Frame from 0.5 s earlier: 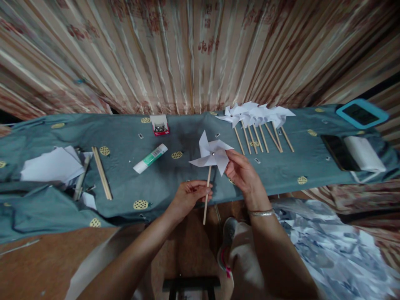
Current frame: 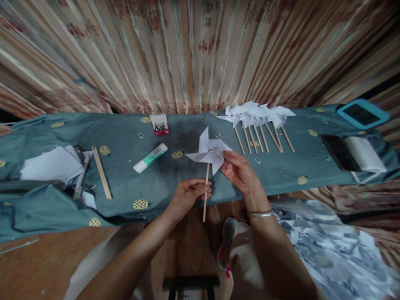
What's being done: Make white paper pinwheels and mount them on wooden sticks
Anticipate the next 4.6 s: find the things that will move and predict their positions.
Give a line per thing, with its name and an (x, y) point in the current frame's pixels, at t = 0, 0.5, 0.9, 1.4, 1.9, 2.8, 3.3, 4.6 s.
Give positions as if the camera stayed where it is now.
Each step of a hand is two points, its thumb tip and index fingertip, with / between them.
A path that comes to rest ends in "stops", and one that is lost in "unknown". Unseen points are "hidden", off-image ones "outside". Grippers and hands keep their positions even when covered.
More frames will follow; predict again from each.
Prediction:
white paper pinwheel: (210, 152) (209, 151) (209, 150) (209, 151) (205, 147) (202, 145) (199, 145) (210, 152)
wooden stick: (206, 187) (206, 186) (206, 186) (205, 185) (203, 182) (201, 181) (199, 180) (206, 189)
left hand: (214, 186)/(211, 184) (214, 185)/(211, 183) (213, 184)/(211, 182) (213, 184)/(210, 182) (210, 181)/(207, 179) (208, 180)/(205, 178) (206, 180)/(205, 177) (213, 188)/(212, 186)
right hand: (222, 156)/(224, 153) (219, 158)/(221, 154) (216, 161)/(217, 154) (226, 150)/(224, 153) (219, 156)/(220, 159) (206, 163)/(208, 168) (214, 158)/(211, 169) (230, 151)/(228, 152)

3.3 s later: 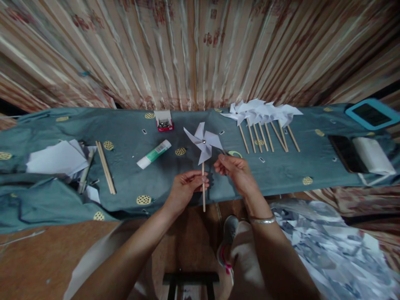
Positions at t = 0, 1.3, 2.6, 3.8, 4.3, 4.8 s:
white paper pinwheel: (204, 142) (215, 149) (209, 146) (207, 144) (206, 143) (211, 148)
wooden stick: (203, 178) (209, 186) (207, 183) (206, 181) (205, 180) (207, 187)
left hand: (210, 177)/(208, 175) (218, 185)/(216, 184) (215, 181)/(213, 180) (214, 180)/(212, 179) (213, 179)/(211, 177) (215, 185)/(214, 183)
right hand: (219, 156)/(215, 167) (235, 148)/(233, 149) (224, 154)/(222, 154) (214, 159)/(214, 164) (233, 155)/(226, 164) (229, 150)/(226, 146)

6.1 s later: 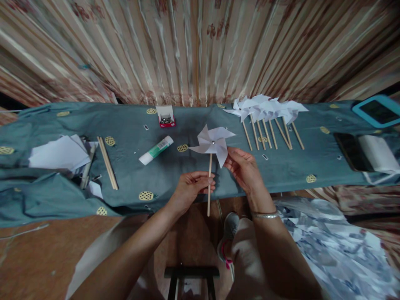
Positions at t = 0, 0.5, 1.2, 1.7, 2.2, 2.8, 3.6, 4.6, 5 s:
wooden stick: (210, 180) (210, 180) (210, 178) (208, 174) (205, 173) stops
left hand: (219, 179)/(215, 177) (217, 178)/(215, 177) (219, 179)/(214, 178) (217, 176)/(212, 176) (214, 171)/(210, 170) stops
right hand: (228, 151)/(226, 152) (224, 153)/(221, 153) (224, 147)/(223, 151) (218, 147)/(219, 146) (216, 144)/(218, 146) (218, 144)/(217, 144) (215, 144)/(220, 144) stops

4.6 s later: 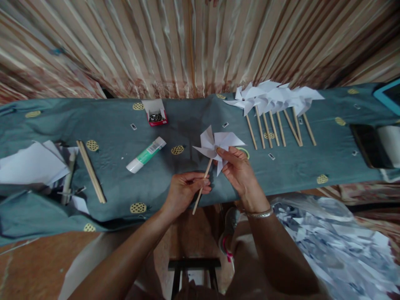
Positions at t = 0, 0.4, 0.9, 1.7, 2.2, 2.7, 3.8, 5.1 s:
white paper pinwheel: (216, 148) (214, 147) (214, 148) (208, 146) (204, 141) (205, 142) (214, 142) (197, 154)
wooden stick: (204, 180) (203, 181) (203, 181) (201, 182) (199, 177) (200, 179) (194, 177) (192, 173)
left hand: (215, 180)/(210, 177) (213, 180)/(208, 177) (213, 179)/(209, 176) (211, 178)/(208, 175) (209, 174)/(205, 170) (209, 175)/(205, 172) (205, 169)/(202, 165) (199, 156)/(198, 155)
right hand: (216, 151)/(223, 149) (215, 150)/(223, 151) (213, 150)/(222, 151) (215, 148)/(215, 147) (215, 150)/(216, 152) (213, 154)/(213, 157) (215, 145)/(220, 142) (197, 156)/(200, 153)

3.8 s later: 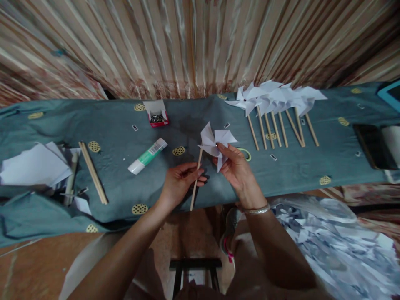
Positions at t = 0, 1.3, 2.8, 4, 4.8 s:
white paper pinwheel: (216, 143) (199, 156) (213, 186) (223, 184) (224, 179)
wooden stick: (196, 178) (194, 174) (202, 186) (206, 196) (204, 196)
left hand: (207, 170)/(204, 166) (201, 157)/(200, 156) (212, 179)/(207, 181) (216, 188)/(209, 198) (216, 188)/(212, 194)
right hand: (217, 146)/(222, 143) (199, 157)/(201, 155) (225, 185)/(217, 182) (236, 187)/(231, 184) (234, 182)/(229, 180)

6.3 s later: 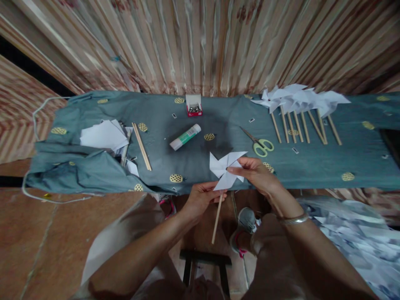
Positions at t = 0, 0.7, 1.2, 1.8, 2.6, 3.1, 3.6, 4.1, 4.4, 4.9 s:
right hand: (227, 170)/(226, 168) (225, 171)/(222, 172) (227, 171)/(222, 169) (227, 171)/(226, 172) (225, 172)/(223, 170) (227, 173)/(226, 173) (228, 174)/(229, 176) (227, 173)/(228, 175) (227, 173)/(226, 174) (226, 173)/(223, 173)

